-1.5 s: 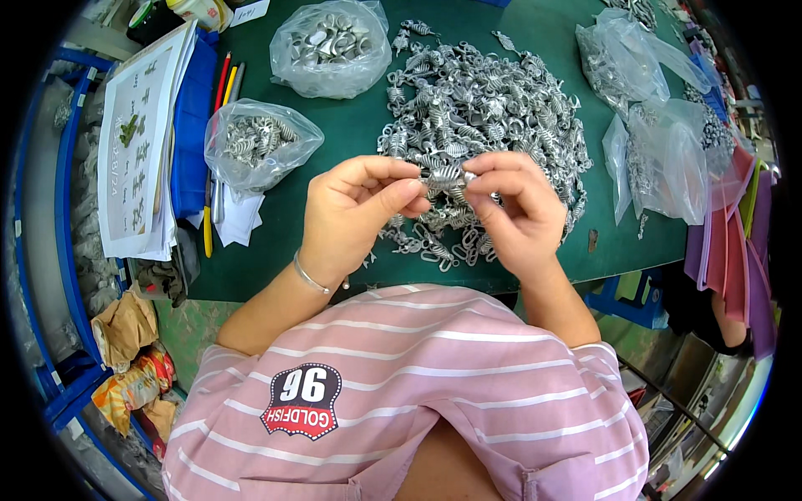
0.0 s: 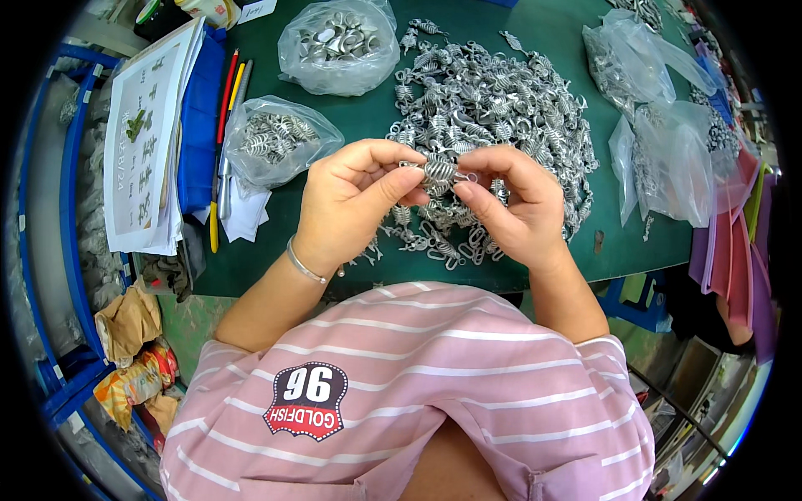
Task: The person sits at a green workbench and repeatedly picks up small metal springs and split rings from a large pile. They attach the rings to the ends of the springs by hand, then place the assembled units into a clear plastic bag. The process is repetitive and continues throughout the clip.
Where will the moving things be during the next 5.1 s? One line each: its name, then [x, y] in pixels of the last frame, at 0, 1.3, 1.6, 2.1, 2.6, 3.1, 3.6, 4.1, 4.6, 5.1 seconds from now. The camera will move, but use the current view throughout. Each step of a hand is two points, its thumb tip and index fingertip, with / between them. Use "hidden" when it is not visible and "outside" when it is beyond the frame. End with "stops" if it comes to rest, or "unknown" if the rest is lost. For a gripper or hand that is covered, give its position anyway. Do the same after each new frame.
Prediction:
ribbed spring-like metal piece: [439, 173] [437, 173] [421, 182] hidden hidden hidden hidden hidden hidden hidden
ribbed spring-like metal piece: hidden hidden hidden hidden hidden hidden [440, 161] [447, 169] [445, 170] [435, 183]
left hand: [414, 174]/[420, 156] [417, 185]/[409, 156] [405, 161]/[418, 155] [393, 166]/[404, 168] [405, 170]/[412, 172] [400, 168]/[404, 169] [421, 176]/[424, 165] [418, 178]/[423, 167] [417, 183]/[412, 163] [413, 194]/[405, 167]
right hand: [462, 186]/[466, 164] [462, 188]/[466, 172] [449, 227]/[441, 205] [436, 134]/[445, 112] [421, 130]/[430, 100] [426, 138]/[411, 117] [464, 162]/[468, 147] [469, 181]/[477, 166] [470, 179]/[473, 163] [470, 186]/[473, 174]

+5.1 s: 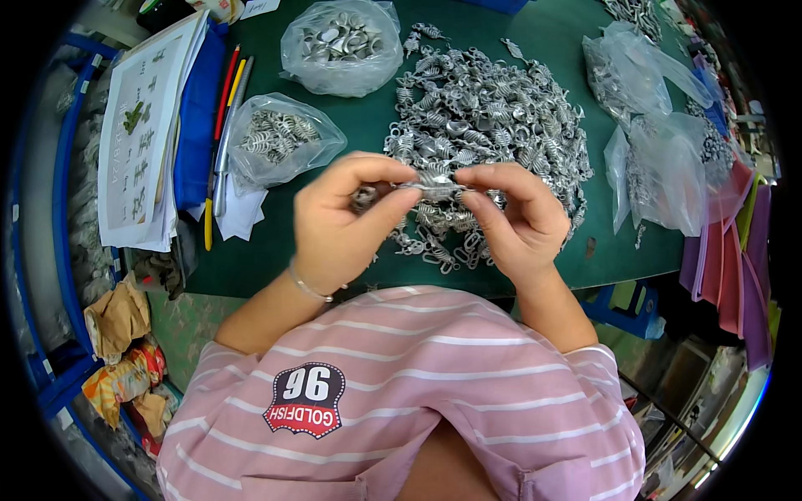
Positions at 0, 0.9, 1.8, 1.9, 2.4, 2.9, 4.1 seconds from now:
ribbed spring-like metal piece: hidden [428, 145] [442, 192] [442, 193] [441, 196] [442, 196] [442, 171]
bunch of ribbed metal pieces: [365, 197] [363, 210] [376, 200] [375, 200] [377, 204] [376, 204] [378, 172]
left hand: [412, 197]/[406, 170] [395, 203]/[392, 164] [419, 194]/[418, 182] [419, 195]/[417, 183] [420, 194]/[418, 190] [419, 196]/[419, 190] [418, 166]/[418, 156]
right hand: [469, 191]/[473, 180] [447, 154]/[444, 128] [457, 202]/[458, 177] [456, 201]/[457, 178] [456, 203]/[458, 184] [456, 203]/[459, 186] [454, 193]/[470, 184]

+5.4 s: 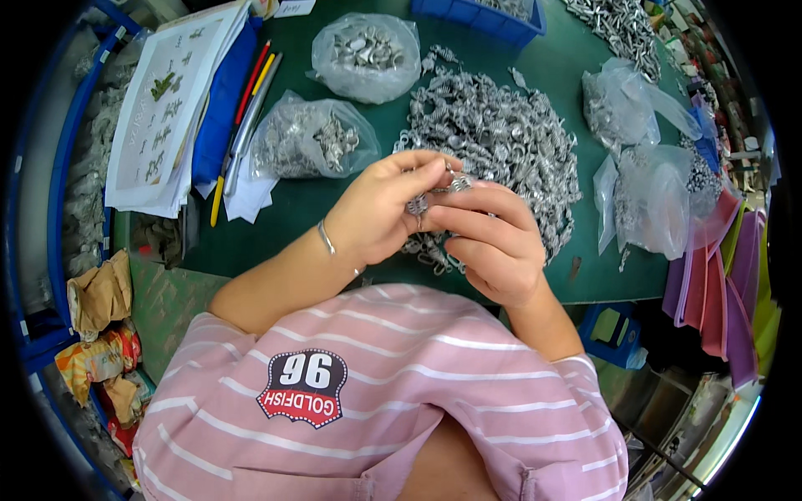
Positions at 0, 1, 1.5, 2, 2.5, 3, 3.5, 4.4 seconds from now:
bunch of ribbed metal pieces: [417, 204] [388, 197] [392, 190] [387, 191] [389, 193] [386, 188] [383, 186] [384, 224]
left hand: [433, 161]/[453, 166] [421, 194]/[423, 187] [425, 192]/[425, 190] [424, 195]/[423, 188] [430, 203]/[427, 186] [422, 193]/[421, 180] [419, 192]/[417, 178] [405, 190]/[407, 189]
right hand: [455, 246]/[456, 239] [458, 216]/[471, 198] [450, 214]/[453, 190] [457, 211]/[460, 185] [467, 210]/[469, 191] [466, 211]/[470, 199] [467, 204]/[478, 193] [454, 220]/[458, 207]

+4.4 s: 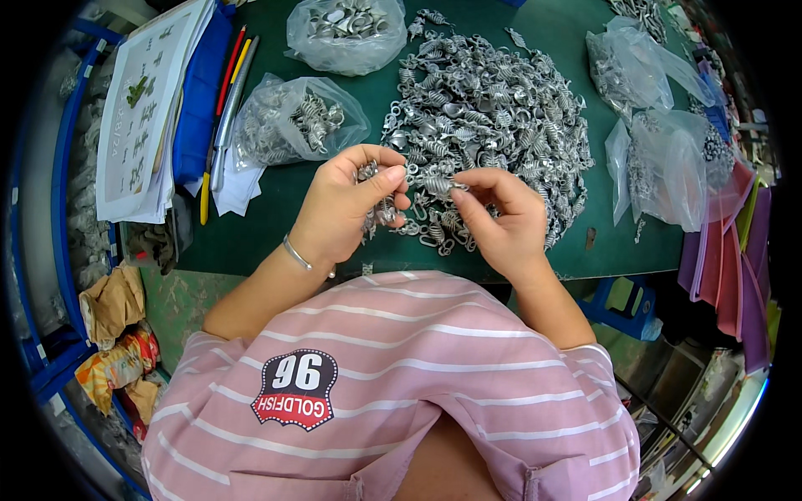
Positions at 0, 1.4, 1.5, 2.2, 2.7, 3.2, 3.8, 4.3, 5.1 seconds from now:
ribbed spring-like metal piece: [437, 187] [448, 171] [449, 171] hidden hidden hidden hidden hidden hidden
ribbed spring-like metal piece: hidden hidden hidden hidden [413, 180] [432, 188] [429, 167] [436, 167] [439, 166]
bunch of ribbed metal pieces: [378, 204] [382, 189] [383, 189] [323, 202] [358, 220] [383, 201] [379, 199] [378, 197] [384, 201]
left hand: [398, 165]/[402, 163] [416, 177]/[416, 163] [417, 177]/[418, 163] [304, 181]/[334, 126] [372, 176]/[380, 186] [415, 163]/[415, 166] [391, 146]/[400, 154] [404, 164]/[405, 153] [408, 174]/[408, 156]
right hand: [457, 195]/[460, 180] [472, 187]/[476, 169] [471, 187]/[476, 171] [395, 212]/[388, 187] [430, 196]/[428, 166] [437, 199]/[445, 158] [450, 182]/[456, 169] [464, 182]/[467, 170] [472, 181]/[482, 177]

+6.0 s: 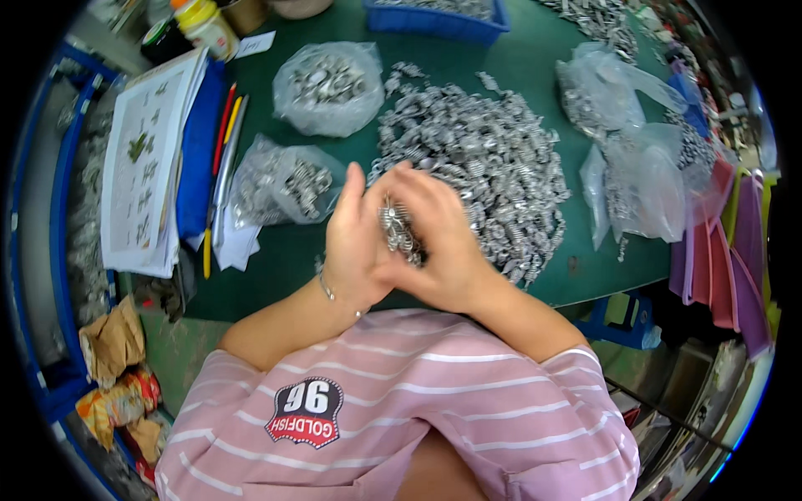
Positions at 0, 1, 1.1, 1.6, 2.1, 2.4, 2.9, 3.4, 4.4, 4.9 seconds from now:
clear plastic bag of ribbed metal pieces: [284, 183] [274, 182] [271, 183] [243, 180] [288, 188] [407, 19] [471, 30] [454, 25] [456, 46] [456, 46]
ribbed spring-like metal piece: hidden hidden hidden hidden hidden hidden hidden hidden [459, 184] [455, 214]
left hand: [352, 166]/[412, 166] [336, 231]/[339, 211] [322, 219]/[324, 207] [227, 164]/[221, 162] [260, 200]/[253, 200] [259, 140]/[241, 135] [317, 171]/[312, 164] [331, 184]/[328, 179] [437, 193]/[434, 173] [432, 219]/[435, 207]
right hand: [395, 247]/[400, 191] [562, 76]/[563, 68] [531, 73]/[531, 64] [246, 126]/[272, 121] [289, 149]/[306, 143] outside [503, 8]/[496, 14] [489, 5]/[482, 2] [471, 193]/[480, 165] [469, 220]/[465, 203]

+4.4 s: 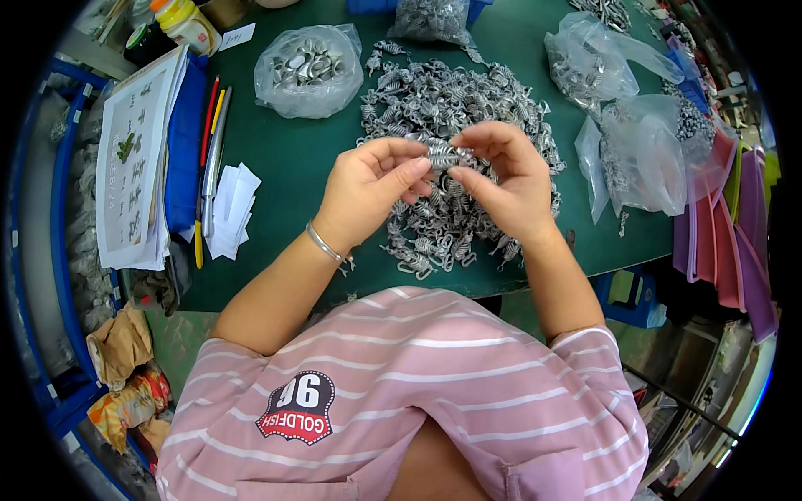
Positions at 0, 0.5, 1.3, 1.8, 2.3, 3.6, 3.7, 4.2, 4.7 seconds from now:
clear plastic bag of ribbed metal pieces: [431, 18] [431, 18] [436, 40] [439, 9] [434, 39] stops
ribbed spring-like metal piece: [444, 157] [440, 188] [432, 176] [415, 168] [416, 160] [427, 195] stops
left hand: [421, 167]/[419, 148] [417, 194]/[419, 181] [411, 188]/[405, 179] [387, 182]/[385, 173] [388, 174]/[391, 161] [405, 193]/[402, 179] [405, 193]/[403, 180] [407, 194]/[406, 183] [413, 203]/[407, 190]
right hand: [457, 165]/[463, 136] [456, 193]/[451, 176] [455, 79]/[449, 68] outside [438, 85]/[429, 83] [439, 206]/[443, 186] stops

